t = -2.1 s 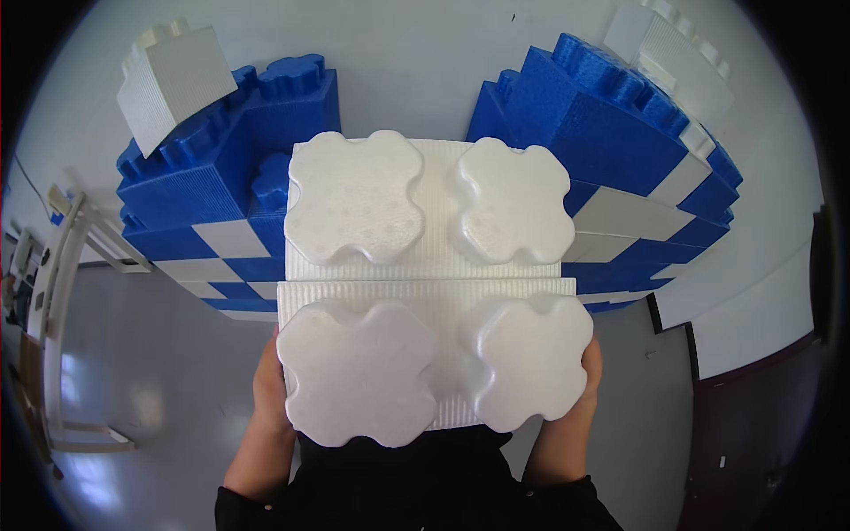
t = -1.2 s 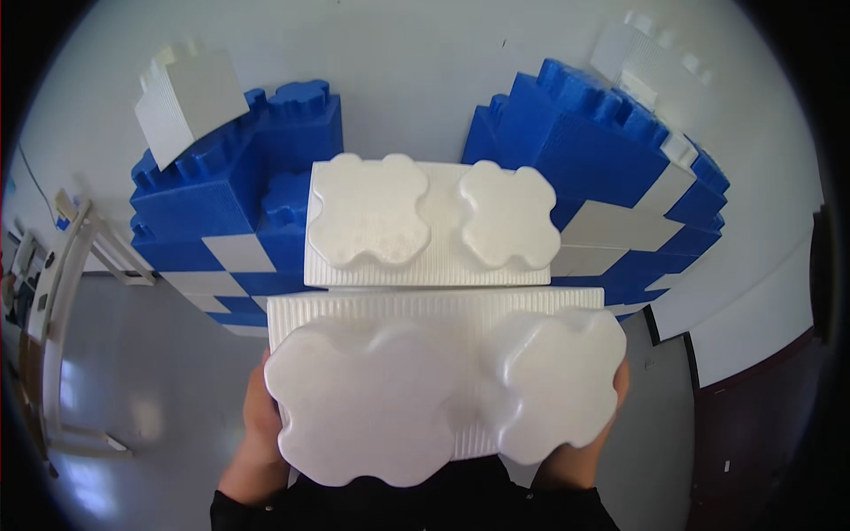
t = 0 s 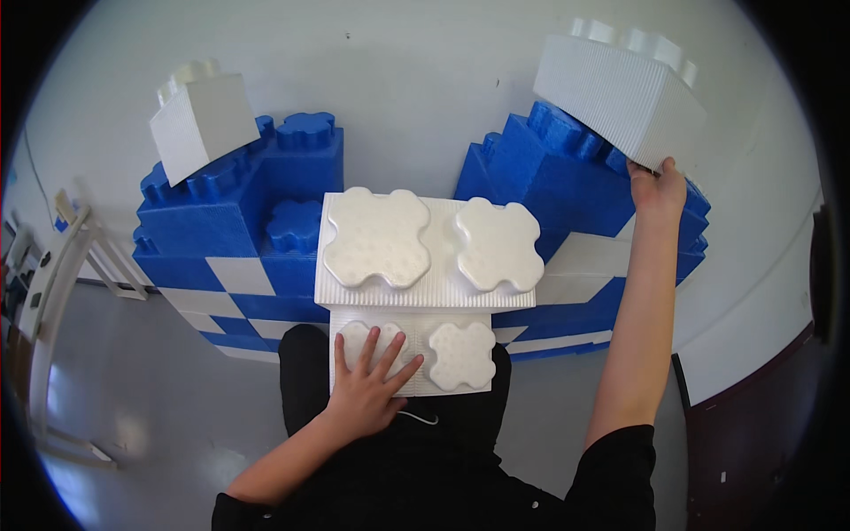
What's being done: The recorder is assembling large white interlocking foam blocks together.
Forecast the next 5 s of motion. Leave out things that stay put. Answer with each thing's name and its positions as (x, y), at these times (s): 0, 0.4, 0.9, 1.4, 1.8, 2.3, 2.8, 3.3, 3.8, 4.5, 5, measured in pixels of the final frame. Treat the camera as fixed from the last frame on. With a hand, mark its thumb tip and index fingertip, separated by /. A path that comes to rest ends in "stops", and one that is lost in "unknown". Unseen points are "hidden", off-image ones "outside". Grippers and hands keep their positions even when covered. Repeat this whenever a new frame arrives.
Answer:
white single-stud foam block: (203, 122) (203, 122) (215, 112) (171, 186) (404, 403) (506, 403) (497, 375) (494, 371) (489, 355) (486, 367) (487, 362)
left hand: (402, 399)/(422, 362) (221, 166)/(198, 152) (220, 131)/(161, 129) (75, 289)/(121, 223) (372, 471)/(352, 381) (443, 470)/(430, 345) (459, 375)/(423, 328) (455, 367)/(440, 320) (450, 348)/(420, 323) (415, 358)/(415, 335) (412, 370)/(418, 336)
right hand: (673, 159)/(661, 145) (663, 183)/(634, 174) (589, 321)/(586, 289) (562, 380)/(548, 346) (487, 413)/(465, 368) (559, 454)/(529, 396) (538, 413)/(526, 361) (530, 404)/(519, 364) (529, 390)/(512, 352) (544, 353)/(518, 343) (521, 364)/(537, 321)

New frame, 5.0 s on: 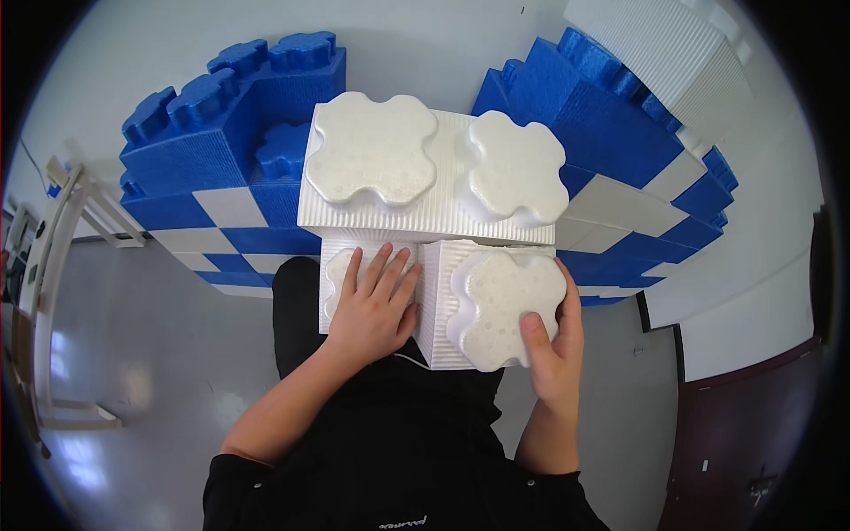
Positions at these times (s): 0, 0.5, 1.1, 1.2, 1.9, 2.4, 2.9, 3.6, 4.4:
left hand: (409, 309)/(417, 270) (443, 303)/(412, 242) (450, 294)/(422, 256) (448, 291)/(422, 255) (446, 308)/(420, 267) (453, 319)/(423, 274) (452, 326)/(424, 278) unknown
right hand: (533, 313)/(553, 264) (554, 281)/(556, 246) (546, 251)/(541, 224) (544, 249)/(539, 225) (564, 292)/(527, 272) (560, 304)/(526, 280) (564, 312)/(532, 284) unknown

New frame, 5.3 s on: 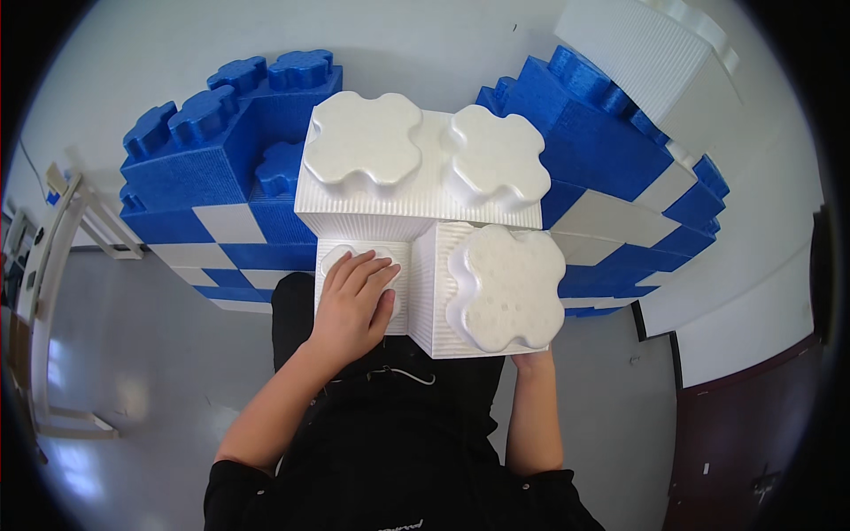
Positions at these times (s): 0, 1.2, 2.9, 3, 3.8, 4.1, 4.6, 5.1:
white single-stud foam block: (490, 291) (484, 278) (487, 280) (488, 280) (502, 283) (499, 283) (511, 291) (510, 315)
left hand: (389, 298)/(398, 266) (397, 296)/(402, 258) (421, 275)/(418, 249) (423, 276)/(418, 250) (459, 294)/(424, 256) (447, 294)/(422, 257) (471, 306)/(431, 265) (430, 342)/(400, 268)
right hand: (533, 298)/(518, 278) (542, 286)/(521, 264) (546, 263)/(521, 247) (546, 263)/(522, 247) (572, 278)/(545, 256) (567, 287)/(538, 267) (580, 295)/(554, 272) (600, 323)/(569, 285)

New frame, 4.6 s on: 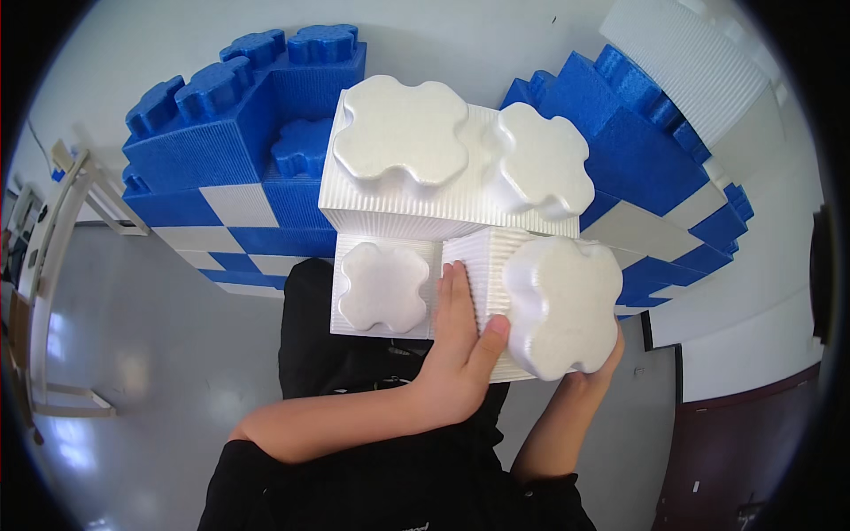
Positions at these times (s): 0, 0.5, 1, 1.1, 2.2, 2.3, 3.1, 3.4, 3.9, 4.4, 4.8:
white single-stud foam block: (539, 305) (544, 338) (390, 300) (390, 298) (382, 287) (383, 284) (371, 283) (384, 284) (379, 282) (376, 279) (387, 287)
left hand: (501, 322)/(458, 271) (462, 367)/(430, 278) (298, 309)/(322, 259) (301, 309)/(325, 261) (300, 294)/(329, 266) (301, 291)/(329, 265) (287, 297)/(322, 271) (298, 293)/(328, 269) (298, 291)/(331, 268) (295, 287)/(332, 263) (327, 345)/(297, 249)
right hand: (605, 313)/(581, 286) (629, 351)/(601, 306) (456, 299)/(450, 248) (453, 296)/(450, 249) (441, 281)/(436, 248) (439, 280)/(435, 247) (430, 280)/(434, 250) (441, 281)/(430, 253) (436, 278)/(430, 253) (436, 274)/(430, 251) (486, 294)/(494, 267)

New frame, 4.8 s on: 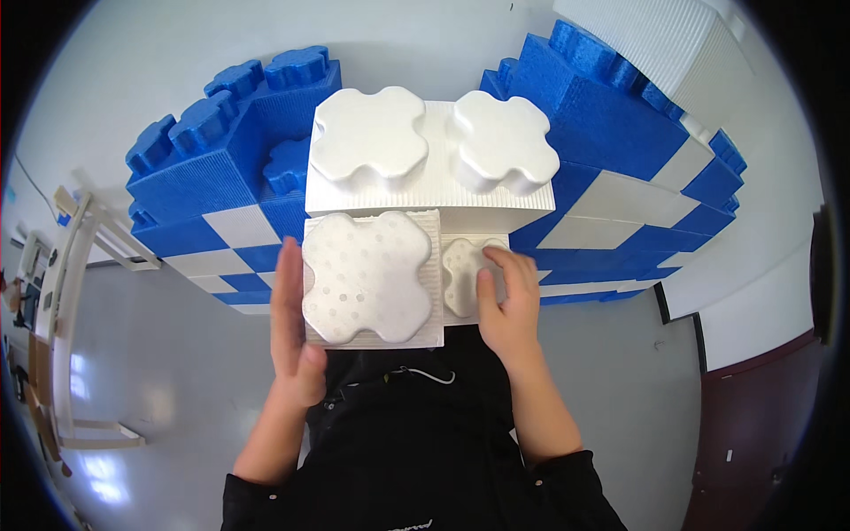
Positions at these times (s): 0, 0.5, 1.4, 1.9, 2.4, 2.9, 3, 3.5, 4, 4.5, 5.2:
white single-stud foam block: (372, 279) (374, 283) (373, 287) (373, 289) (370, 290) (369, 287) (372, 286) (375, 292) (372, 295) (369, 292) (355, 290)
left hand: (320, 335)/(289, 255) (367, 332)/(341, 292) unknown
right hand: (477, 278)/(483, 251) (469, 288)/(487, 253) (471, 291)/(487, 256) (470, 291)/(487, 256) (471, 290)/(487, 256) (449, 299)/(462, 251) (438, 299)/(452, 249) (442, 299)/(441, 253) (440, 306)/(443, 256) (435, 309)/(440, 257) (421, 327)/(444, 253)

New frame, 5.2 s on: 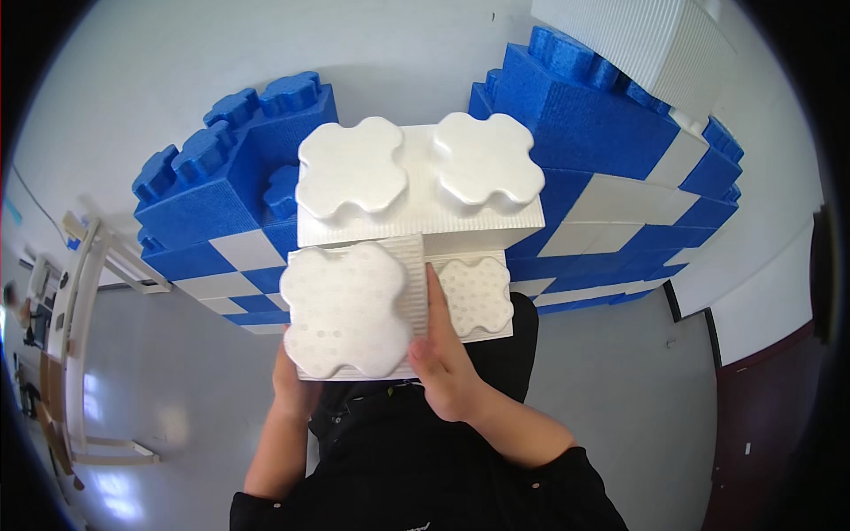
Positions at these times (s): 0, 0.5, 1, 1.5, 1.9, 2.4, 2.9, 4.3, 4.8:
white single-stud foam block: (352, 309) (344, 309) (345, 308) (424, 334) (520, 297) (510, 290) (507, 288) (497, 284) (493, 283)
left hand: (282, 333)/(315, 310) (277, 335)/(309, 308) (279, 341)/(305, 310) (357, 364)/(357, 313) (471, 334)/(434, 285) (463, 321)/(433, 283) unknown
right hand: (410, 342)/(433, 269) (374, 360)/(426, 272) (380, 351)/(425, 271) (512, 388)/(515, 275) (601, 325)/(576, 266) (579, 308)/(561, 263) (570, 305)/(553, 263) unknown

